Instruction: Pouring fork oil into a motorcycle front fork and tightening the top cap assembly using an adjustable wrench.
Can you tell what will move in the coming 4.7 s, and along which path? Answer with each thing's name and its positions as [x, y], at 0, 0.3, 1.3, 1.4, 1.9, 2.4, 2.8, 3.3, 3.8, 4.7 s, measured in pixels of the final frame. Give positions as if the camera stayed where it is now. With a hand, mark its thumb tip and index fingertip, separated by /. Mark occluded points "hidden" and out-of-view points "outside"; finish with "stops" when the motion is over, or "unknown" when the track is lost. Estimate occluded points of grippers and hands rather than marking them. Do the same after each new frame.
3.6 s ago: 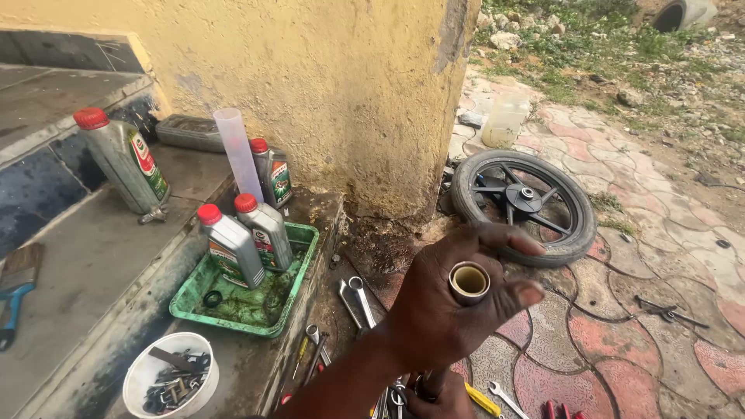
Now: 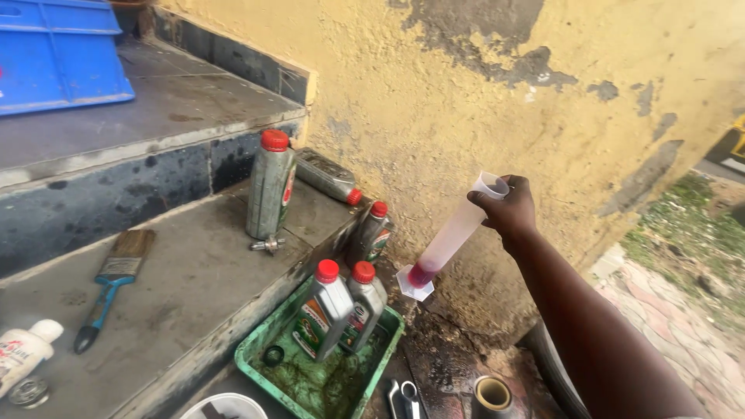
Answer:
translucent plastic measuring cylinder: [452, 235] [570, 283] outside outside outside outside outside outside outside outside
right hand: [473, 194]/[501, 183] [583, 224]/[608, 208] outside outside outside outside outside outside outside outside

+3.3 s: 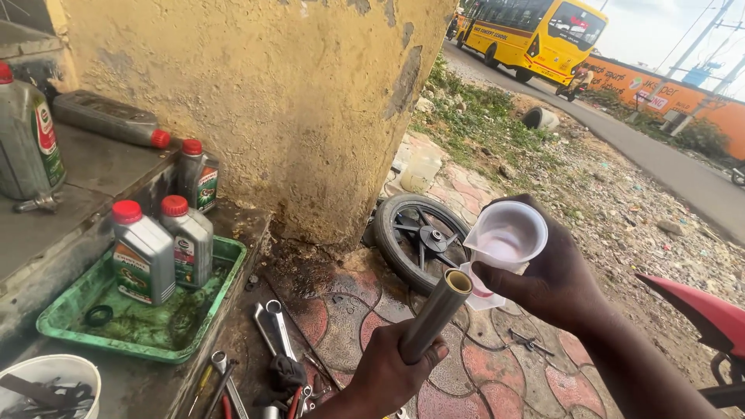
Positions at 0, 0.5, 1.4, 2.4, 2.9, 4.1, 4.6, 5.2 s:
metal motorcycle fork tube: [414, 345] [424, 318] [422, 352] [426, 355] [427, 357] [414, 351] [404, 348] [403, 351]
translucent plastic measuring cylinder: [499, 250] [524, 280] [520, 252] [531, 248] [535, 245] [532, 251] [543, 254] [592, 230]
left hand: [446, 348]/[438, 352] [452, 335]/[445, 334] [448, 356]/[435, 360] [446, 365]/[438, 360] [448, 366]/[438, 365] [446, 362]/[439, 362] [441, 361]/[436, 357] [438, 358]/[432, 351]
right hand: [477, 270]/[488, 223] [524, 257]/[548, 208] [488, 280]/[502, 225] [504, 283]/[494, 236] [498, 288]/[490, 235] [487, 293]/[484, 230] [486, 297]/[488, 229] [576, 211]/[591, 151]

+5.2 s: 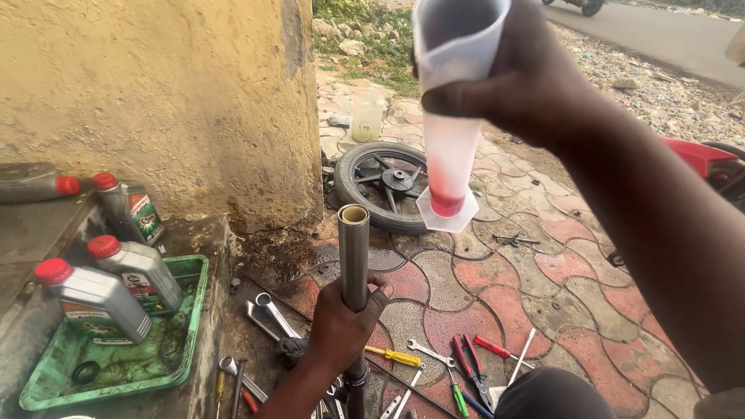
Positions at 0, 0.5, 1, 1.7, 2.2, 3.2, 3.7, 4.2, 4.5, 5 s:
metal motorcycle fork tube: [355, 298] [341, 295] [346, 287] [354, 287] [358, 284] stops
translucent plastic measuring cylinder: [453, 122] [523, 128] [391, 250] [398, 251] [426, 155] [425, 134] stops
left hand: [388, 292]/[383, 288] [376, 289]/[373, 287] [381, 282]/[363, 257] [389, 280]/[374, 254] [392, 285]/[381, 264] stops
right hand: [431, 110]/[423, 41] [536, 57]/[534, 9] [349, 224]/[362, 180] [369, 247]/[393, 199] [402, 186]/[401, 124] [392, 169]/[390, 123] [390, 170]/[387, 122] stops

